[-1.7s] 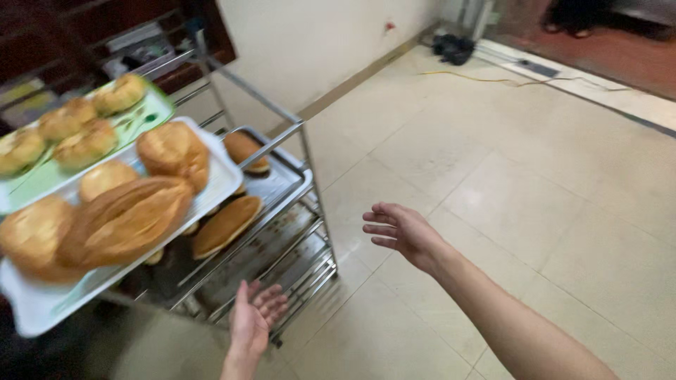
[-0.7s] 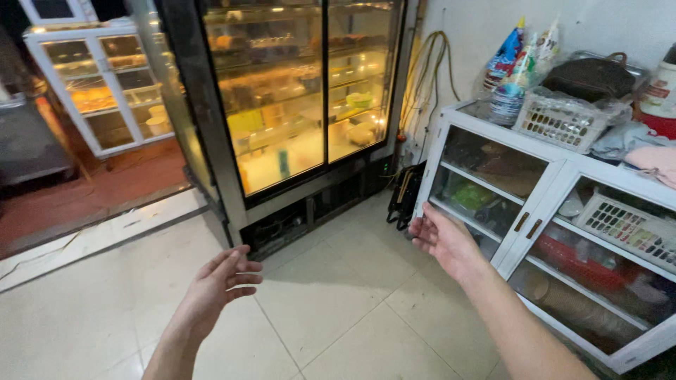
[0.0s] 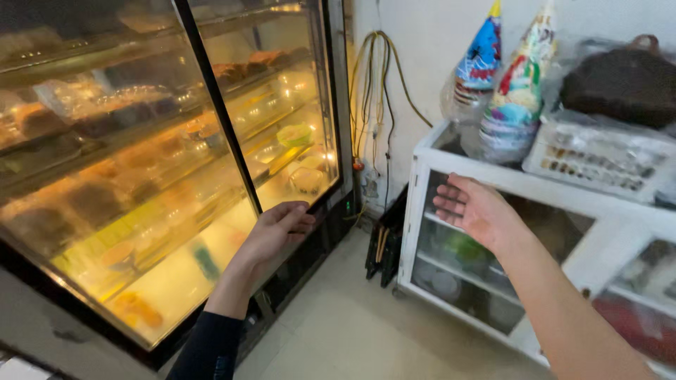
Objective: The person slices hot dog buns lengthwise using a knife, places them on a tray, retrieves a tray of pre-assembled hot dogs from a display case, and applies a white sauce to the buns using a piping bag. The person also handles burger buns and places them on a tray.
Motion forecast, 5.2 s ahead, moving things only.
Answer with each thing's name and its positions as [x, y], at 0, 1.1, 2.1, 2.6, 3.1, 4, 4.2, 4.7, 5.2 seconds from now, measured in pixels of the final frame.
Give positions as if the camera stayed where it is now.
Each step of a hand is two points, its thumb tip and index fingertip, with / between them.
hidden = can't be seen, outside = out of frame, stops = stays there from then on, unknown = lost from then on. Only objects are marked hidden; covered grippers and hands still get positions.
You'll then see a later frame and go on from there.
sliding glass door: [275, 106] [270, 79] [241, 55] [251, 52] [251, 52] [251, 52] [251, 52] [251, 52] [266, 69]
metal tray of hot dog buns: [251, 68] [251, 68] [251, 68] [251, 68] [292, 38] [293, 53] [293, 52] [325, 57] [381, 70]
metal tray of burgers: [116, 116] [116, 116] [116, 116] [259, 50] [259, 59] stops
sesame hot dog bun: hidden hidden [317, 19] [317, 19] [317, 19] [311, 37] [312, 34] [346, 43] [407, 68]
sesame hot dog bun: hidden hidden [295, 29] [295, 29] [295, 29] [288, 47] [290, 46] [319, 49] [370, 65]
sesame hot dog bun: hidden hidden [303, 31] [303, 31] [303, 31] [296, 51] [298, 49] [327, 56] [382, 82]
left hand: [302, 205]/[310, 205] [333, 89]/[332, 86] [291, 87]/[290, 89] [264, 77]/[261, 80] [286, 71]/[285, 71] [290, 87]/[291, 87] [292, 85]/[293, 86] [306, 72]/[301, 66] [304, 82]/[303, 78]
right hand: [455, 181]/[450, 186] [369, 67]/[361, 75] [329, 53]/[324, 59] [318, 54]/[314, 60] [315, 61]/[311, 66] [308, 70]/[303, 74] [307, 70]/[301, 73] [342, 76]/[337, 78] [412, 95]/[406, 96]

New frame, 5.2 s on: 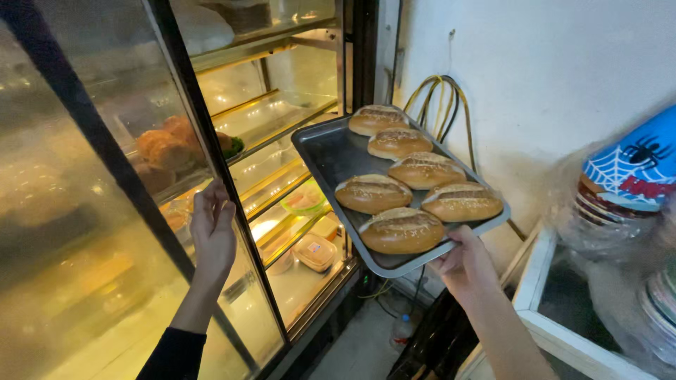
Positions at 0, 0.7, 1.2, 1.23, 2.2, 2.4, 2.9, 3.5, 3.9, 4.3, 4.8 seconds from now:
sliding glass door: [121, 201] [167, 209] [211, 195] [215, 195] hidden hidden hidden hidden hidden hidden hidden
metal tray of hot dog buns: [396, 190] [432, 256] [421, 283] [421, 285] outside hidden hidden hidden hidden hidden hidden
sesame hot dog bun: [463, 202] [493, 285] [491, 327] [493, 328] hidden hidden hidden hidden hidden hidden hidden
sesame hot dog bun: [373, 193] [399, 254] [394, 283] [395, 284] outside hidden hidden hidden hidden hidden hidden
sesame hot dog bun: [401, 230] [419, 298] [412, 335] [412, 336] hidden hidden hidden hidden hidden hidden hidden
left hand: [227, 205]/[223, 198] [276, 195]/[279, 161] [305, 187]/[310, 148] [306, 186]/[312, 147] outside unknown
right hand: [456, 226]/[442, 223] [478, 312]/[469, 301] [473, 356]/[459, 341] [473, 358]/[459, 342] unknown

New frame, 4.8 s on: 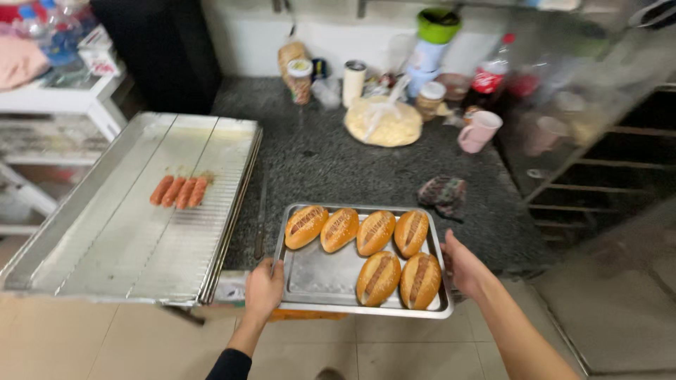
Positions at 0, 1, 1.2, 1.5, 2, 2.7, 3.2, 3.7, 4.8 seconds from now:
metal tray of hot dog buns: [361, 260] [340, 206] stops
sesame hot dog bun: [411, 232] [376, 188] [376, 188] [378, 178] [381, 175] [389, 152] [383, 170] stops
sesame hot dog bun: [378, 278] [358, 207] [358, 207] [358, 207] [358, 207] [358, 207] [358, 207] [367, 210] [315, 228]
sesame hot dog bun: [420, 281] [388, 216] stops
left hand: [280, 262]/[275, 264] [291, 210]/[283, 214] [334, 188]/[325, 179] [392, 184]/[377, 159] [394, 182]/[371, 152] [404, 160]/[379, 126] [390, 185]/[371, 155] [370, 208]/[348, 180] [316, 232]/[325, 191]
right hand: [447, 231]/[425, 249] [408, 180]/[404, 192] [410, 174]/[404, 183] [416, 169]/[409, 176] [410, 165]/[402, 170] [395, 150]/[386, 149] [415, 165]/[409, 171] [403, 192]/[396, 185] [406, 196]/[401, 192]

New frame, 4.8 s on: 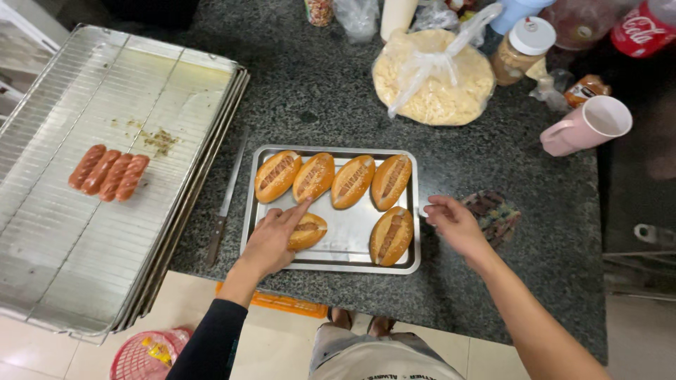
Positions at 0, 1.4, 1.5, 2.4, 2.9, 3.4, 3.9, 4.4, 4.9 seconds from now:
sesame hot dog bun: [391, 235] [376, 244] [369, 242] stops
piping bag of white sauce: [546, 84] [546, 84] [546, 84] [561, 63] [556, 91] [526, 69] [397, 146] [331, 131] [229, 103]
left hand: [287, 253]/[309, 199] [372, 260]/[402, 208] [402, 243]/[418, 188] [485, 127]/[479, 103] [475, 123]/[469, 101] [478, 127]/[466, 96] [399, 150]/[413, 161] [347, 172]/[349, 166] [256, 98]/[276, 119]
right hand: [434, 215]/[430, 203] [476, 221]/[469, 212] [523, 207]/[513, 198] [544, 90]/[544, 91] [566, 75]/[560, 73] [567, 30]/[553, 39] [393, 94]/[389, 131] [337, 73]/[329, 105] [311, 134]/[308, 133]

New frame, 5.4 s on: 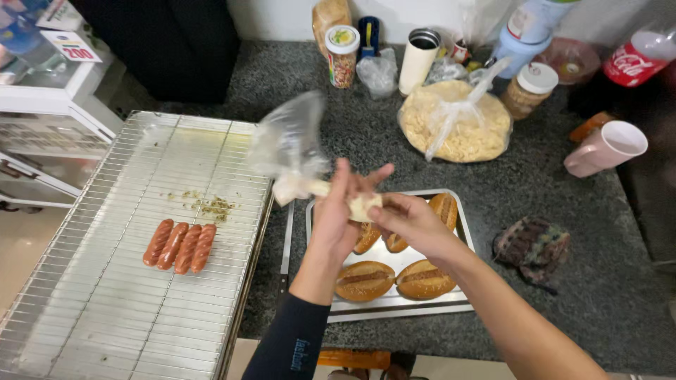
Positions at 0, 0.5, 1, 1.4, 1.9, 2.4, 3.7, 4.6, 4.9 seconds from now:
piping bag of white sauce: [306, 174] [282, 215] [306, 250] [281, 255] [253, 194] [290, 186] [266, 202] [313, 181] [331, 185]
left hand: [335, 163]/[349, 196] [289, 191]/[318, 229] [310, 221]/[357, 239] [282, 226]/[318, 258] [273, 181]/[297, 206] [312, 177]/[324, 201] [287, 201]/[301, 217] [334, 172]/[351, 200] [349, 177]/[360, 192]
right hand: [374, 213]/[369, 214] [387, 236]/[382, 231] [408, 242]/[407, 249] [386, 247]/[387, 244] [387, 205]/[382, 207] [385, 197]/[379, 202] [377, 200]/[372, 205] [418, 195]/[410, 201] [424, 193]/[417, 199]

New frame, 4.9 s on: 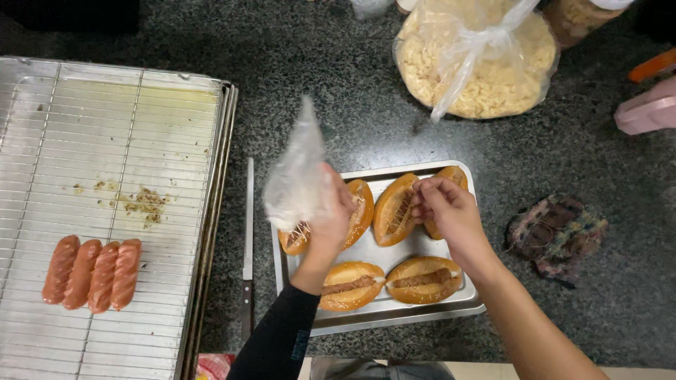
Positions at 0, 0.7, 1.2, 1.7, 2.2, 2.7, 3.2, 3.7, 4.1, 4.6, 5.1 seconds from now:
piping bag of white sauce: [299, 185] [277, 200] [269, 213] [300, 190] [339, 173] [321, 186] [323, 205] [314, 205] [407, 175] [365, 178] [368, 197]
left hand: [324, 169]/[339, 186] [310, 190]/[328, 206] [300, 205]/[323, 230] [342, 176]/[372, 205] [380, 167]/[392, 187] [365, 179]/[380, 199] [355, 194]/[369, 213] [350, 185]/[382, 207] [438, 163]/[451, 187] [425, 172]/[429, 183] [435, 190]/[432, 205]
right hand: [426, 184]/[415, 190] [417, 186]/[408, 192] [419, 190]/[410, 194] [460, 180]/[449, 185] [483, 181]/[469, 187] [475, 182]/[462, 188] [477, 183]/[464, 189] [509, 180]/[497, 185] [529, 182]/[514, 187] stops

